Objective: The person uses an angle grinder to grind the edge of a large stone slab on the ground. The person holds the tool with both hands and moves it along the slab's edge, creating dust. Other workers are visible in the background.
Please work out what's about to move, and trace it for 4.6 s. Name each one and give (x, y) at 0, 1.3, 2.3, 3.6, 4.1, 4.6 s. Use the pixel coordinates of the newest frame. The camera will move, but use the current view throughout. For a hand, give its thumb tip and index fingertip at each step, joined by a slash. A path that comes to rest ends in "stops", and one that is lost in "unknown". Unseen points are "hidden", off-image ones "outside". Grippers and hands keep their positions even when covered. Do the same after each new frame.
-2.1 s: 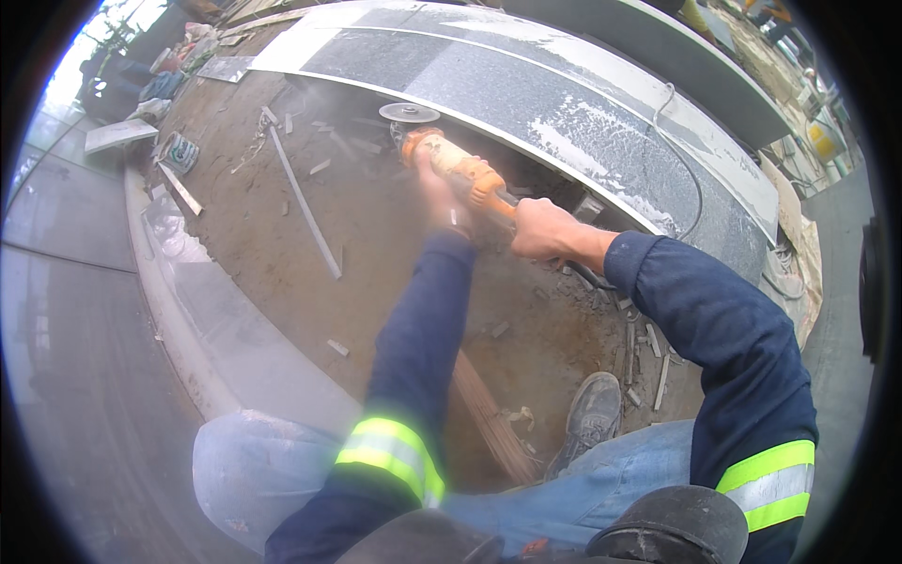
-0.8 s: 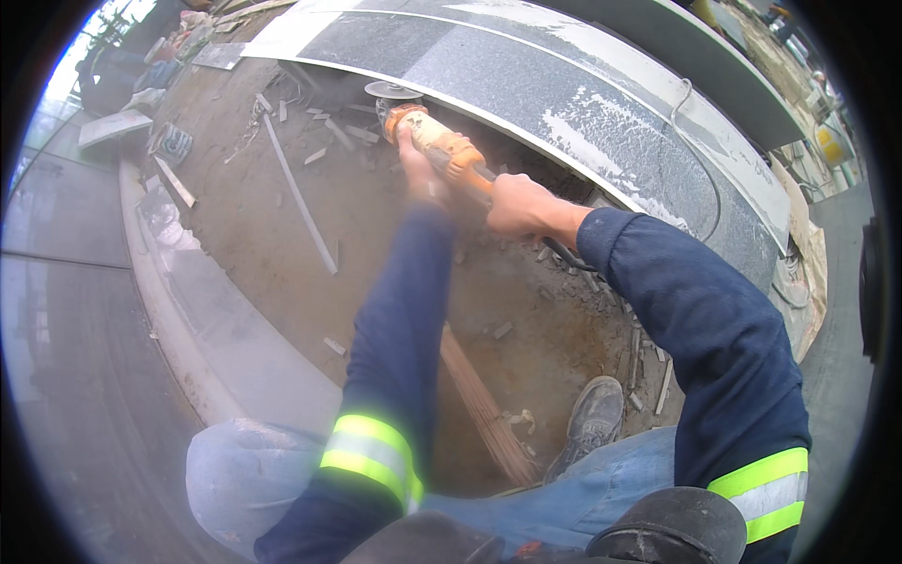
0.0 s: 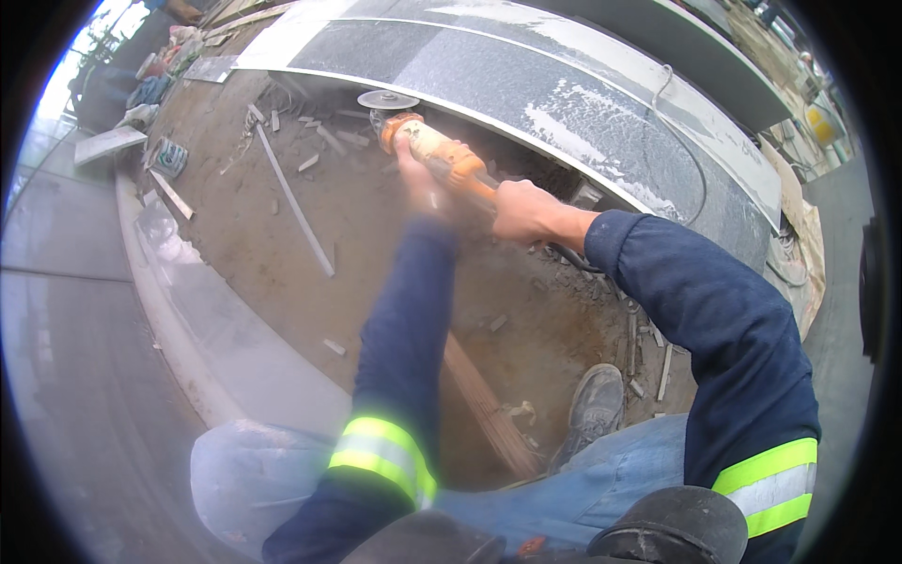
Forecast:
orange angle grinder: (434, 147) (454, 157) (438, 149) (432, 140) (438, 146) (442, 149)
left hand: (396, 135)/(449, 139) (414, 147)/(467, 150) (400, 136)/(452, 140) (395, 130)/(446, 136) (400, 136)/(451, 141) (410, 146)/(459, 144)
right hand: (509, 224)/(515, 223) (538, 237)/(540, 233) (516, 227)/(521, 225) (507, 219)/(512, 207) (513, 225)/(521, 216) (521, 229)/(525, 218)

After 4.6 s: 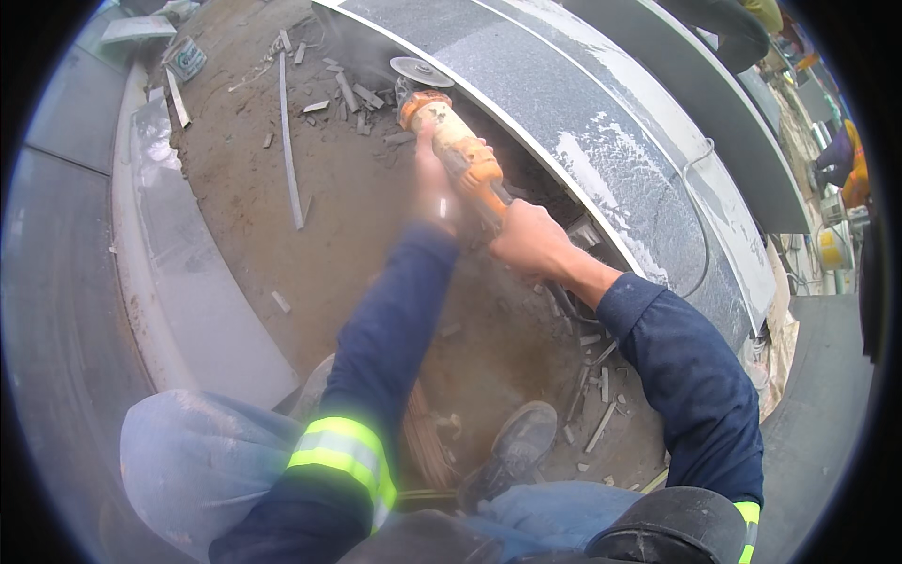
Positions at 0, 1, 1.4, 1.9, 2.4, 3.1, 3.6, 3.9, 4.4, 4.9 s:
right hand: (506, 244)/(514, 234) (499, 233)/(508, 219) (494, 226)/(502, 220) (501, 236)/(509, 224) (512, 248)/(515, 238) (517, 259)/(517, 253) (508, 242)/(510, 237) (505, 236)/(505, 231) (500, 227)/(502, 230) (508, 241)/(509, 236)

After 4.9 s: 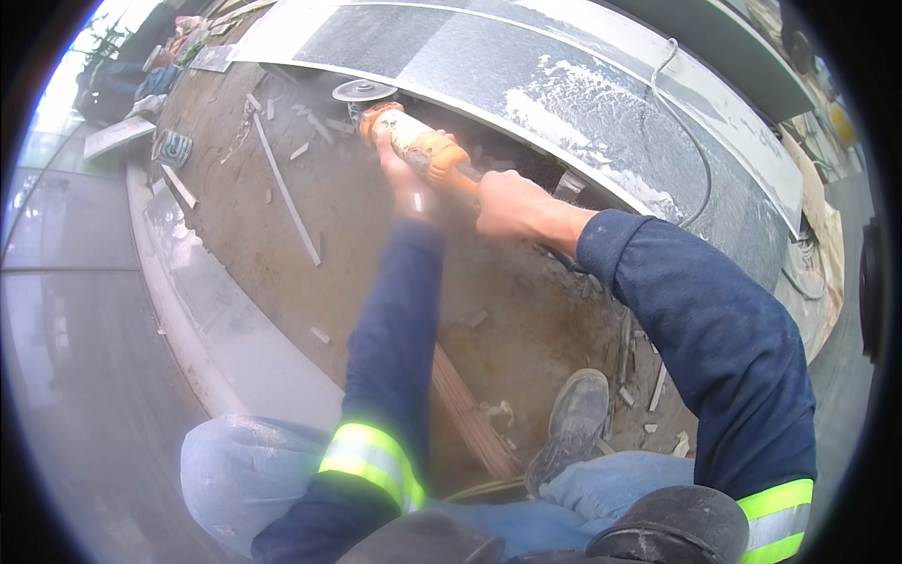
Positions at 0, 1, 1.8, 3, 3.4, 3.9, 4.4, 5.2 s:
right hand: (493, 218)/(497, 213) (513, 227)/(515, 220) (501, 217)/(504, 211) (507, 223)/(509, 217) (515, 228)/(519, 222) (520, 229)/(523, 222) (508, 221)/(511, 213) (500, 220)/(506, 216)

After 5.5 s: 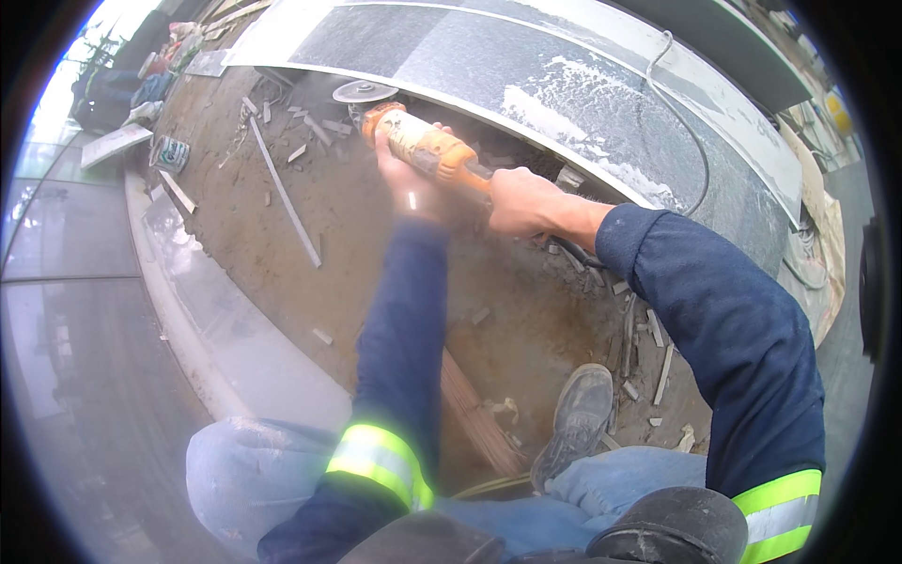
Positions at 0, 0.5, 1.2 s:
right hand: (507, 214)/(509, 209) (514, 222)/(516, 217) (528, 228)/(526, 221)

